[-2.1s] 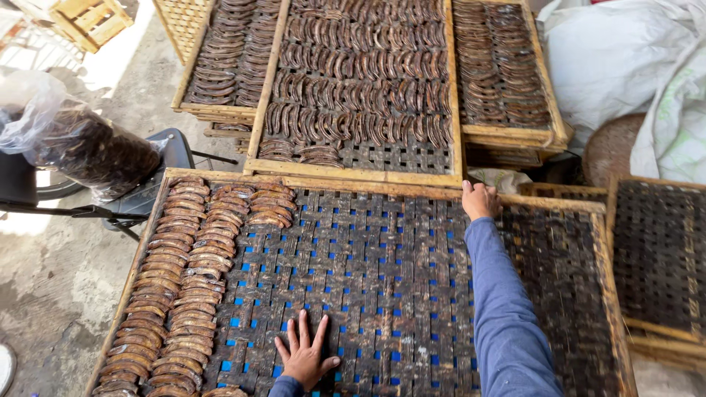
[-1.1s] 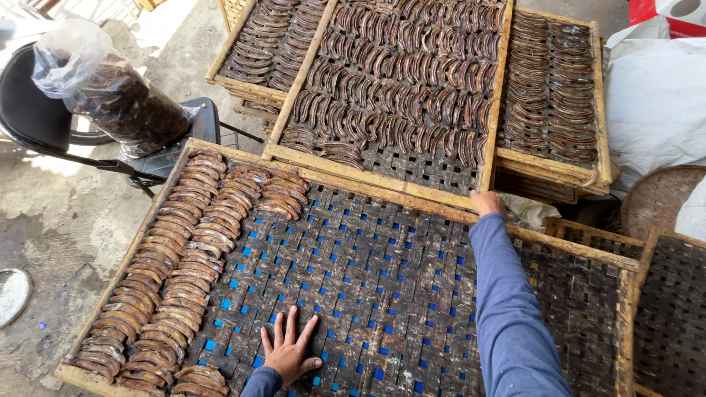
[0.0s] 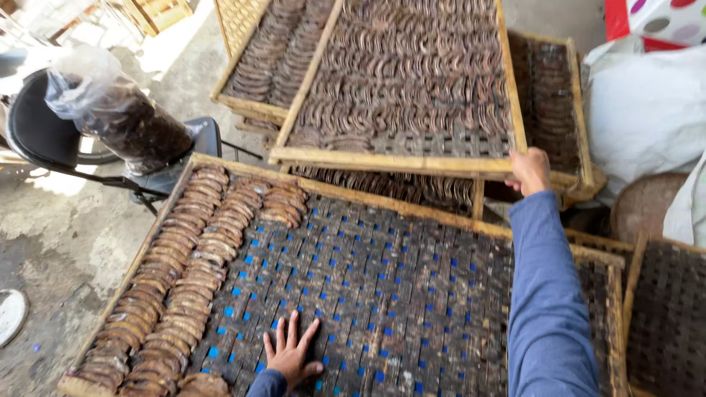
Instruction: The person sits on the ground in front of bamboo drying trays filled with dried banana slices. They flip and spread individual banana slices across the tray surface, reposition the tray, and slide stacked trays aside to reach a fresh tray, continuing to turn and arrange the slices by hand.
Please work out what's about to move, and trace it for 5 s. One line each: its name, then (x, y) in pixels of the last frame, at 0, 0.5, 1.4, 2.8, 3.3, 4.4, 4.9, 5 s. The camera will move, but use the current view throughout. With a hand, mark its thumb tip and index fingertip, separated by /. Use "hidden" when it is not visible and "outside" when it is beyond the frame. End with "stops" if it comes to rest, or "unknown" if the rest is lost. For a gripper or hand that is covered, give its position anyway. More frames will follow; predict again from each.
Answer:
bamboo tray full of dark banana slices: (406, 79) (413, 78) (413, 73) (475, 168) (454, 165) (465, 183) (495, 195) (506, 219)
left hand: (323, 369)/(315, 322) (306, 342)/(297, 315) (302, 112)/(288, 136) (307, 265)/(316, 278) (317, 259)/(306, 277) (360, 152)/(359, 175) (358, 158)/(361, 172) (376, 173)/(379, 187)
right hand: (510, 147)/(510, 156) (520, 154)/(522, 164) (522, 178)/(521, 201) outside (598, 314)/(595, 333) (602, 311)/(606, 332) (662, 365)/(656, 383) outside

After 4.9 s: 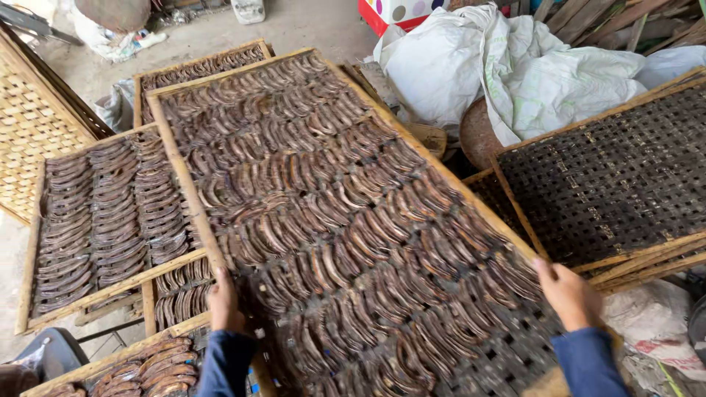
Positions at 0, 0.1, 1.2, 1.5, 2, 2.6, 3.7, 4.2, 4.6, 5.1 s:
bamboo tray full of dark banana slices: (347, 221) (369, 236) (439, 265) (448, 272) (468, 350) stops
dried banana slice: hidden hidden hidden hidden hidden hidden hidden hidden outside (429, 382)
left hand: (219, 268)/(233, 277) (244, 269)/(257, 279) (336, 375)/(323, 362) outside outside outside outside outside outside outside
right hand: (538, 259)/(548, 272) (578, 278)/(591, 292) (623, 325)/(642, 331) (599, 332)/(625, 321) outside outside outside outside outside (446, 394)/(446, 394)

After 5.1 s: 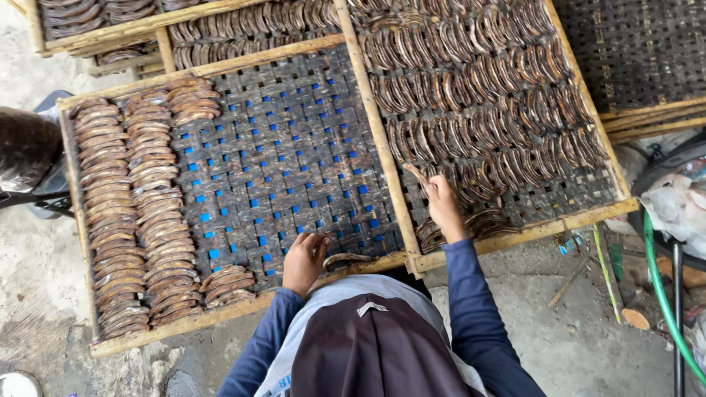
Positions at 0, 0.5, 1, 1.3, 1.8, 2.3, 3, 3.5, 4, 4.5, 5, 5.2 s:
dried banana slice: (416, 174) (343, 219) (356, 244) (360, 257) (359, 254) (359, 254) hidden hidden hidden hidden hidden hidden
dried banana slice: hidden hidden hidden hidden (436, 184) (369, 229) (372, 248) hidden hidden hidden hidden hidden
dried banana slice: hidden hidden hidden hidden hidden hidden (442, 186) (372, 220) (366, 237) hidden hidden hidden
dried banana slice: hidden hidden hidden hidden hidden hidden hidden hidden hidden (454, 190) (467, 180) (421, 194)
left hand: (328, 240)/(325, 238) (333, 221)/(332, 215) (340, 250)/(342, 245) (342, 258)/(344, 254) (339, 247)/(340, 242) (361, 231)/(363, 223) (356, 248)/(358, 244) (363, 229)/(363, 212) (351, 238)/(351, 233) (354, 241)/(352, 234) (356, 237)/(356, 232) (362, 234)/(362, 223)
right hand: (427, 184)/(427, 185) (356, 222)/(355, 219) (367, 245)/(368, 237) (420, 214)/(423, 210) (443, 194)/(447, 193) (380, 230)/(377, 227) (445, 196)/(450, 193) (389, 223)/(385, 223) (408, 223)/(407, 216) (451, 204)/(459, 199) (476, 189)/(476, 192) (439, 205)/(437, 209)

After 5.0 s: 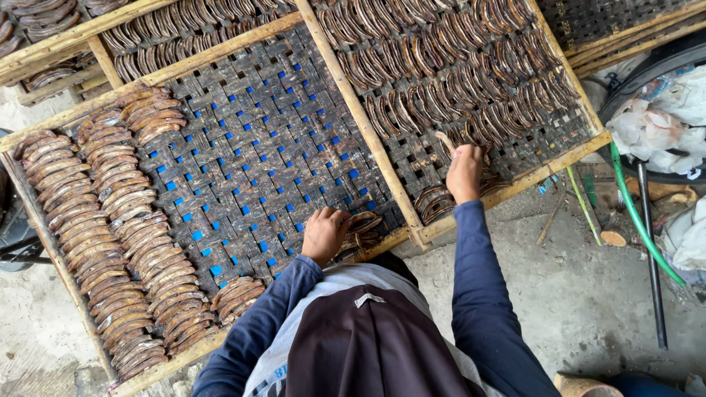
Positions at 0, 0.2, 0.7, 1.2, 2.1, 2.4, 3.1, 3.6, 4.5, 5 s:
dried banana slice: (446, 142) (405, 165) (356, 205) hidden hidden hidden hidden hidden hidden hidden
dried banana slice: hidden hidden (445, 149) (449, 145) (355, 212) hidden hidden hidden hidden hidden
dried banana slice: hidden hidden hidden hidden hidden (454, 145) (355, 213) (357, 209) hidden hidden
dried banana slice: hidden hidden hidden hidden hidden hidden hidden (463, 137) (360, 212) hidden
left hand: (349, 221)/(347, 216) (354, 217)/(352, 205) (343, 218)/(344, 212) (341, 218)/(338, 208) (342, 215)/(343, 208) (343, 216)/(342, 207) (347, 211)/(350, 206) (347, 219)/(348, 210) (340, 214)/(340, 208) (338, 212)/(337, 203)
right hand: (456, 150)/(456, 153) (424, 173)/(422, 177) (438, 158)/(444, 153) (456, 146)/(459, 145) (429, 161)/(427, 155) (455, 151)/(460, 147) (355, 211)/(356, 204) (464, 147)/(467, 141) (395, 179)/(392, 174) (473, 128)/(478, 126)

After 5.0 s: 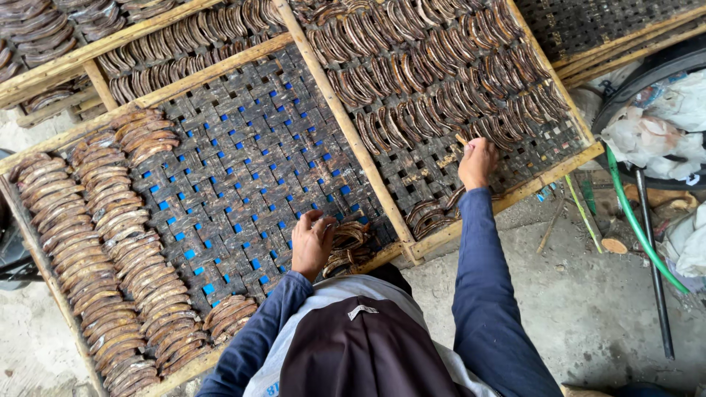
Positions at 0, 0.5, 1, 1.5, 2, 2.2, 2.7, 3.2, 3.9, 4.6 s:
dried banana slice: (463, 140) (337, 228) (349, 229) hidden hidden hidden hidden hidden hidden hidden
dried banana slice: hidden hidden (470, 143) (476, 137) (356, 219) (351, 227) (352, 226) (350, 228) (344, 229) hidden
left hand: (331, 227)/(330, 218) (333, 232)/(333, 225) (336, 238)/(337, 232) (333, 233)/(333, 228) (342, 218)/(342, 205) (338, 219)/(341, 212) (341, 226)/(343, 218) (342, 237)/(340, 225) (329, 238)/(330, 230) (325, 239)/(325, 232)
right hand: (465, 140)/(470, 139) (339, 230)/(341, 223) (464, 152)/(474, 144) (473, 149)/(485, 136) (364, 226)/(369, 221) (359, 235)/(365, 229) (530, 240)/(550, 232) (363, 230)/(363, 225) (431, 174)/(437, 170) (486, 143)/(491, 142)

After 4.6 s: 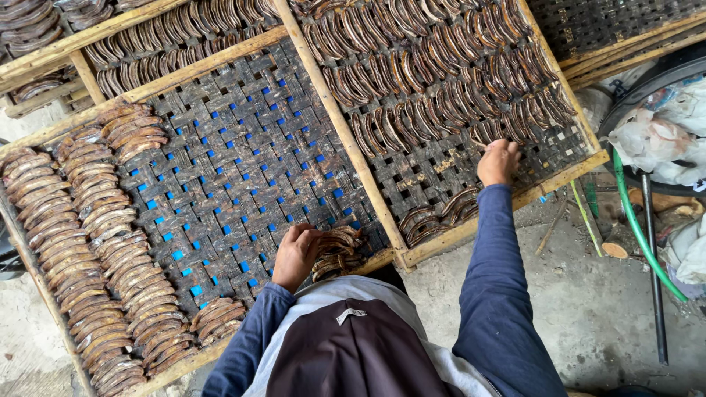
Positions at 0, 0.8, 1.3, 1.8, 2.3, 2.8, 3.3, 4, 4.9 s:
dried banana slice: (482, 141) (342, 233) (344, 225) hidden hidden hidden hidden hidden hidden
dried banana slice: hidden hidden (484, 138) (483, 136) (484, 132) (488, 140) (343, 212) (335, 232) hidden
left hand: (318, 240)/(319, 233) (337, 236)/(341, 228) (332, 243)/(340, 231) (331, 244)/(335, 229) (339, 267)/(332, 222) (337, 268)/(332, 231) (337, 229)/(331, 210) (334, 264)/(320, 224) (346, 273)/(335, 247)
right hand: (489, 144)/(494, 143) (348, 233)/(343, 226) (479, 150)/(492, 135) (494, 144)/(496, 135) (496, 139)/(496, 129) (489, 140)/(487, 136) (354, 225)/(350, 221) (346, 252)/(348, 224) (345, 258)/(343, 253)

